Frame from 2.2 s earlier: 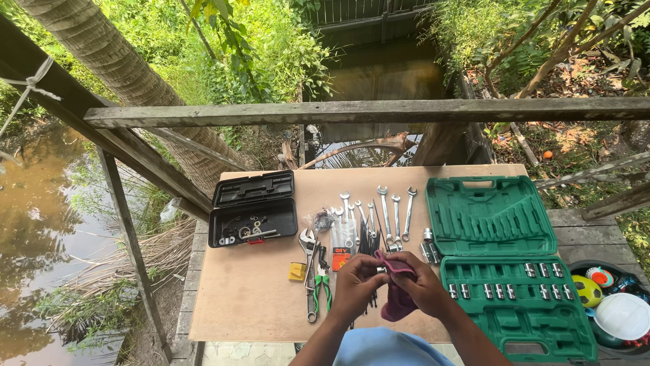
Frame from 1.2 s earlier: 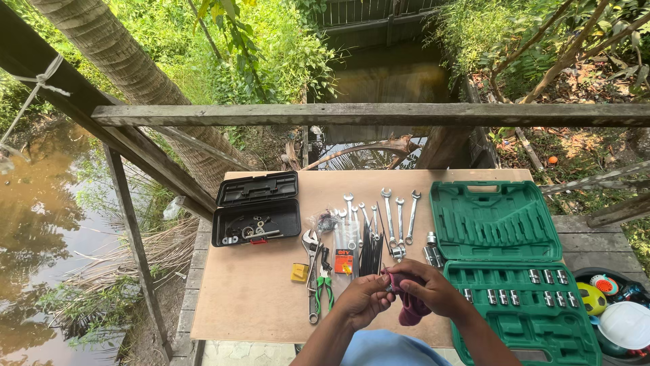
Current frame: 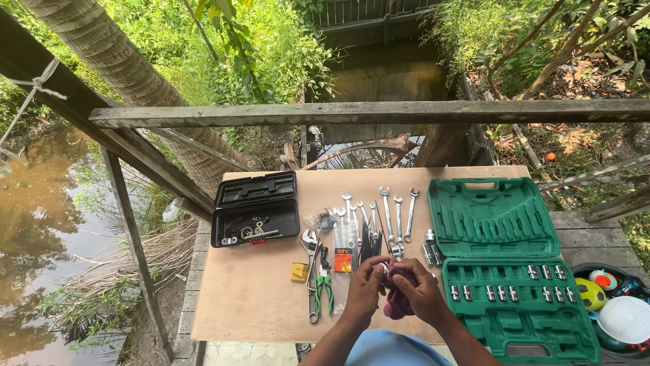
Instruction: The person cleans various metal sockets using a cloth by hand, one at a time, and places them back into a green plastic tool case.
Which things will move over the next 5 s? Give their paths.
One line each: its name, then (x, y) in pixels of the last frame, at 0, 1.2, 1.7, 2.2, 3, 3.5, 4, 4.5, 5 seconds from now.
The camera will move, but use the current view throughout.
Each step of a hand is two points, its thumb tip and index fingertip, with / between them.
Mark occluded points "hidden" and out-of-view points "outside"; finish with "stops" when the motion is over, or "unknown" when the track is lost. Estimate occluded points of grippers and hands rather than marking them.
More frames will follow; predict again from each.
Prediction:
maroon cloth: (398, 295) (390, 289) (391, 287) (404, 306) (419, 313) (424, 301) (422, 276) (433, 277) (454, 275)
large chrome socket: (385, 268) hidden hidden (393, 271) (427, 277) (464, 275) (505, 272) (505, 262) (478, 262)
left hand: (382, 266)/(389, 262) (372, 268)/(378, 280) (372, 268)/(385, 284) (395, 279)/(390, 267) (434, 311)/(420, 266) (417, 298)/(427, 277) (413, 277)/(418, 259) (424, 271)/(432, 261) (468, 263)/(462, 258)
right hand: (396, 279)/(395, 271) (394, 280)/(380, 267) (385, 288)/(383, 275) (420, 261)/(406, 269) (420, 285)/(423, 271) (455, 280)/(455, 273) (509, 279)/(500, 259) (499, 270)/(505, 253) (469, 266)/(470, 248)

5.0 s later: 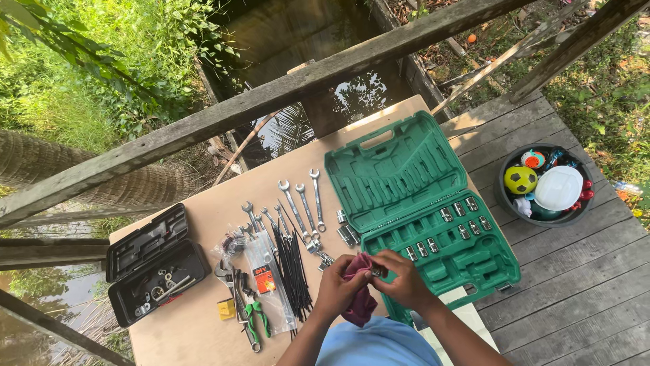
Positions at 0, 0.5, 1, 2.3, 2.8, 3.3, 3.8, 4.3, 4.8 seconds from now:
maroon cloth: (359, 291) (357, 293) (340, 299) (366, 307) (372, 310) (386, 313) (395, 308) (377, 308) (368, 307)
large chrome socket: (377, 270) (425, 237) (439, 241) (382, 270) (387, 268) (398, 273) (405, 270) (375, 273) (365, 271)
left hand: (369, 273)/(366, 264) (360, 265)/(361, 266) (334, 267)/(337, 270) (374, 277)/(377, 275) (377, 277)/(375, 263) (391, 274)/(395, 268) (397, 272)/(404, 263) (369, 274)/(379, 271) (359, 273)/(366, 266)
right hand: (368, 278)/(366, 257) (419, 240)/(424, 228) (430, 240)/(437, 233) (384, 285)/(377, 262) (391, 279)/(390, 262) (398, 288)/(405, 271) (406, 286)/(413, 270) (437, 224)/(442, 212) (451, 212)/(458, 207)

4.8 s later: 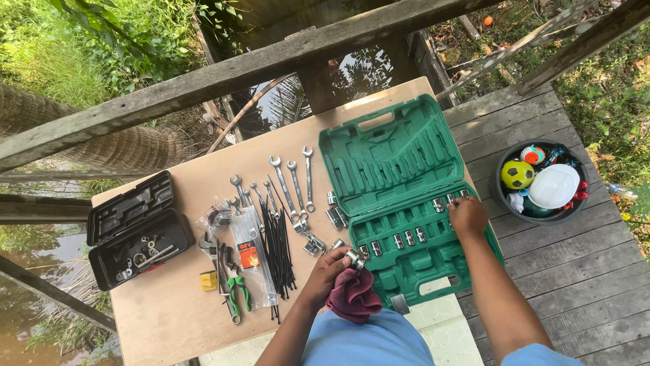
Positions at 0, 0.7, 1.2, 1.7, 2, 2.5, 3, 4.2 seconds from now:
maroon cloth: (353, 295) (353, 297) (351, 299) (349, 301) (344, 304) (336, 310) (332, 318) (324, 324)
large chrome socket: (354, 259) (354, 262) (353, 264) (350, 265) (344, 270) (337, 276) (331, 288) (325, 294)
chrome socket: (451, 200) (452, 201) (451, 202) (449, 201) (449, 205) (402, 247) (386, 282) (415, 250)
left hand: (347, 260)/(356, 254) (347, 261)/(355, 259) (347, 263)/(355, 261) (343, 265)/(352, 260) (336, 267)/(345, 263) (328, 273)/(338, 269) (323, 285)/(333, 282) (318, 289)/(328, 288)
right hand: (448, 205)/(457, 201) (448, 207)/(456, 195) (447, 206)/(455, 195) (445, 204)/(454, 197) (450, 205)/(454, 199) (414, 237)/(405, 237) (405, 266)/(389, 268) (414, 256)/(416, 238)

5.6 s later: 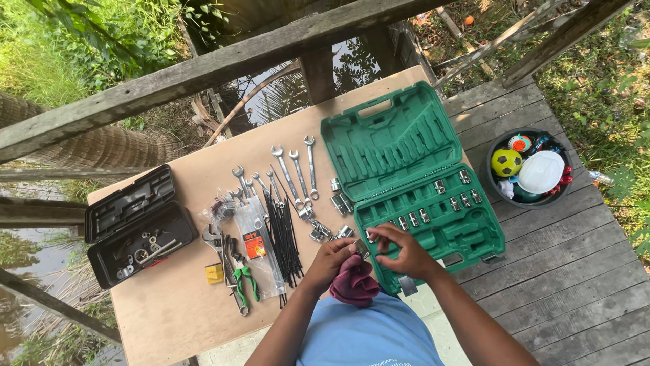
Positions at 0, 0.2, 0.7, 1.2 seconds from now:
large chrome socket: (361, 248) (372, 246) (422, 215) (453, 188)
right hand: (378, 261)/(367, 230) (372, 263)/(365, 234) (420, 224)/(417, 208) (447, 194)/(450, 176)

